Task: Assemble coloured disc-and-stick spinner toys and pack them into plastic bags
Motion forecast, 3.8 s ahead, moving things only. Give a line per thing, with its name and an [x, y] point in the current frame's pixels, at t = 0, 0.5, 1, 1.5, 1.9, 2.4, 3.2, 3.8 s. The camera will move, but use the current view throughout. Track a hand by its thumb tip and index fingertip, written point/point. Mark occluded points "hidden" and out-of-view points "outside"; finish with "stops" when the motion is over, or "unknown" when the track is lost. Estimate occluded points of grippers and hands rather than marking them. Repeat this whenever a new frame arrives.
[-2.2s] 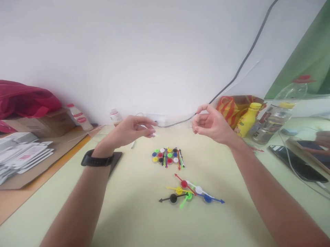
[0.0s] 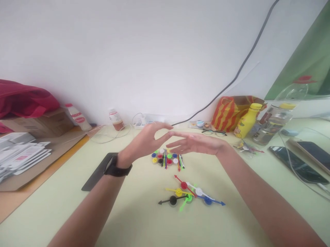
clear plastic bag: [173, 136] [178, 134] [169, 133] [166, 127] [168, 131] [172, 138] [175, 141] [173, 143]
red arrow spinner: [184, 185] [184, 185] [184, 185] [184, 186] [174, 163] [189, 127] [185, 130] [171, 148]
left hand: [174, 133]/[175, 130] [183, 152]/[192, 127] [167, 143]/[167, 121] [163, 140]/[171, 125] [162, 138]/[172, 128] [164, 147]/[174, 134] [166, 149]/[176, 133] [166, 144]/[176, 136]
right hand: [187, 136]/[168, 134] [186, 119]/[170, 137] [182, 144]/[182, 145] [179, 185]/[171, 177] [176, 160]/[175, 160] [199, 122]/[200, 122] [193, 124]/[193, 124] [183, 135]/[182, 137]

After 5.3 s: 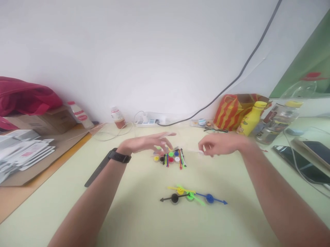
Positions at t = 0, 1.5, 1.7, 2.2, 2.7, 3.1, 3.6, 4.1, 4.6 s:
clear plastic bag: [171, 142] [173, 147] [173, 147] [175, 144] [181, 136] [174, 120] [176, 130] [178, 136] [182, 137]
red arrow spinner: [166, 146] [171, 151] [170, 150] [170, 148] [174, 139] [169, 130] [175, 140] [178, 144] [182, 148]
white arrow spinner: [201, 152] [177, 141] [176, 149] [177, 150] [179, 144] [172, 133] [174, 138] [177, 142] [181, 145]
yellow arrow spinner: [180, 190] [180, 190] [180, 190] [180, 190] [180, 190] [180, 190] [178, 176] [186, 127] [186, 131]
left hand: [167, 144]/[176, 136] [177, 146]/[186, 134] [177, 144]/[186, 134] [173, 128]/[187, 136] [175, 136]/[177, 140] [169, 131]/[169, 130] [177, 141]/[178, 139] [182, 149]/[180, 146] [185, 150]/[187, 142]
right hand: [208, 154]/[205, 156] [186, 135]/[187, 138] [185, 129]/[188, 140] [192, 135]/[190, 137] [201, 118]/[201, 117] [181, 192]/[179, 181] [176, 184]/[179, 182] [185, 131]/[188, 132] [188, 126]/[188, 132]

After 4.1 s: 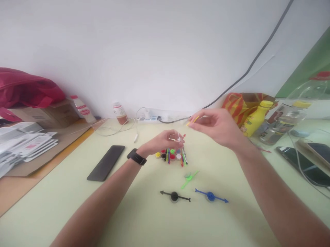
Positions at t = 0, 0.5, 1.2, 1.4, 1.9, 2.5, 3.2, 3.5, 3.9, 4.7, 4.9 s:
clear plastic bag: [180, 132] [184, 134] [188, 133] [189, 132] [195, 138] [188, 140] [175, 127] [176, 127] [182, 137] stops
red arrow spinner: [180, 141] [184, 145] [186, 147] [186, 146] [199, 152] [188, 146] [179, 141] [180, 141] [185, 150] stops
white arrow spinner: [180, 138] [184, 141] [189, 144] [190, 143] [201, 148] [191, 147] [179, 139] [180, 140] [186, 148] stops
yellow arrow spinner: [190, 123] [189, 128] [185, 141] [185, 140] [195, 149] [183, 144] [173, 140] [174, 140] [179, 148] stops
green arrow spinner: [189, 178] [189, 178] [189, 178] [189, 178] [189, 178] [189, 178] [190, 181] [181, 171] [196, 116] [191, 139] [190, 141]
left hand: [183, 146]/[182, 143] [187, 147]/[189, 140] [186, 145]/[188, 138] [187, 144]/[189, 137] [185, 149]/[190, 129] [189, 155]/[196, 138] [183, 148]/[186, 140] [184, 148]/[185, 143] [187, 158]/[189, 148] stops
right hand: [188, 127]/[191, 128] [192, 123]/[191, 129] [195, 123]/[198, 129] [196, 128]/[200, 132] [202, 132]/[201, 135] [196, 134]/[193, 138] [197, 183]/[191, 180] [186, 173]/[188, 173] [197, 121]/[197, 120] [192, 130]/[191, 131] [191, 133]/[192, 136]

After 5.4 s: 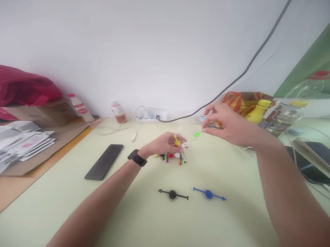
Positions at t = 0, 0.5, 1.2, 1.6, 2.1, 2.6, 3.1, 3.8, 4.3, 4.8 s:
green arrow spinner: [196, 135] [191, 134] [191, 139] [193, 144] [194, 143] [198, 138] [199, 130] [187, 135] [181, 138] [182, 138]
left hand: [184, 154]/[186, 143] [187, 155]/[189, 146] [187, 156]/[189, 148] [186, 157]/[190, 147] [186, 153]/[189, 144] [185, 153]/[188, 144] [187, 154]/[190, 145] [189, 154]/[192, 144] [189, 150]/[192, 141] [190, 151]/[193, 141]
right hand: [203, 130]/[206, 132] [198, 127]/[197, 131] [201, 132]/[196, 133] [200, 128]/[198, 132] [200, 131]/[200, 144] [206, 134]/[207, 137] [201, 126]/[199, 128] [199, 129]/[196, 132] [191, 128]/[190, 135] [193, 130]/[190, 128]

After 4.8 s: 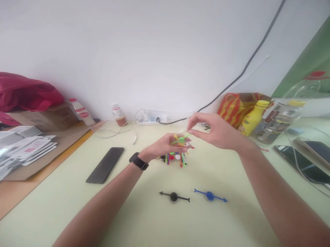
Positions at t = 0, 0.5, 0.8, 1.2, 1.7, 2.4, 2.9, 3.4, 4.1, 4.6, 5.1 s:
clear plastic bag: [185, 136] [185, 140] [184, 141] [185, 140] [186, 136] [186, 135] [185, 136] [174, 126] [178, 134] [181, 134] [184, 138]
red arrow spinner: [188, 146] [191, 150] [188, 150] [190, 151] [190, 149] [190, 147] [184, 142] [179, 137] [181, 146] [185, 148] hidden
yellow arrow spinner: [179, 141] [180, 144] [180, 145] [179, 145] [180, 144] [179, 142] [178, 142] [170, 134] [174, 141] [176, 143] [178, 145]
green arrow spinner: [181, 140] [183, 145] [182, 145] [183, 146] [184, 144] [183, 143] [183, 143] [174, 133] [178, 141] [181, 143] [185, 146]
blue arrow spinner: [210, 196] [210, 196] [210, 196] [210, 196] [210, 196] [210, 196] [210, 196] [210, 196] [195, 120] [192, 129] [192, 140]
left hand: [189, 152]/[192, 142] [193, 153]/[193, 149] [191, 154]/[191, 149] [192, 157]/[191, 152] [192, 154]/[193, 149] [191, 153]/[192, 148] [190, 152]/[191, 147] [181, 140]/[181, 137] [185, 148]/[184, 147] [187, 150]/[189, 147] [188, 154]/[190, 146]
right hand: [192, 132]/[189, 130] [191, 126]/[187, 115] [195, 127]/[196, 125] [190, 146]/[191, 141] [191, 150]/[193, 147] [190, 144]/[190, 142] [190, 149]/[190, 146] [204, 188]/[200, 177] [207, 115]/[207, 116] [198, 125]/[193, 127] [196, 131]/[190, 129]

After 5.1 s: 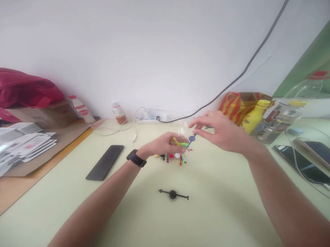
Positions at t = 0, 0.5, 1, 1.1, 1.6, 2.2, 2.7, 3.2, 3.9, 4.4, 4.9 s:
green arrow spinner: [185, 145] [185, 147] [184, 144] [183, 143] [184, 145] [185, 147] [183, 142] [180, 140] [181, 145] [183, 144] [183, 144]
blue arrow spinner: [192, 139] [194, 143] [192, 144] [191, 143] [189, 147] [190, 146] [187, 141] [184, 138] [186, 144] [188, 143] [188, 141]
black arrow spinner: [173, 194] [173, 194] [173, 194] [173, 194] [173, 194] [173, 194] [173, 194] [170, 197] [198, 125] [184, 133] [184, 137]
left hand: [187, 153]/[190, 145] [188, 156]/[193, 147] [187, 153]/[192, 144] [187, 151]/[190, 143] [188, 153]/[192, 146] [190, 155]/[193, 149] [188, 150]/[190, 144] [186, 145]/[184, 144] [187, 153]/[188, 148] [190, 153]/[190, 146] [191, 152]/[192, 145]
right hand: [196, 130]/[190, 127] [196, 135]/[192, 134] [195, 137]/[194, 141] [197, 141]/[195, 140] [195, 148]/[184, 143] [195, 146]/[189, 146] [194, 140]/[188, 132] [183, 196]/[180, 203] [205, 127]/[202, 128] [193, 129]/[187, 128] [195, 134]/[194, 135]

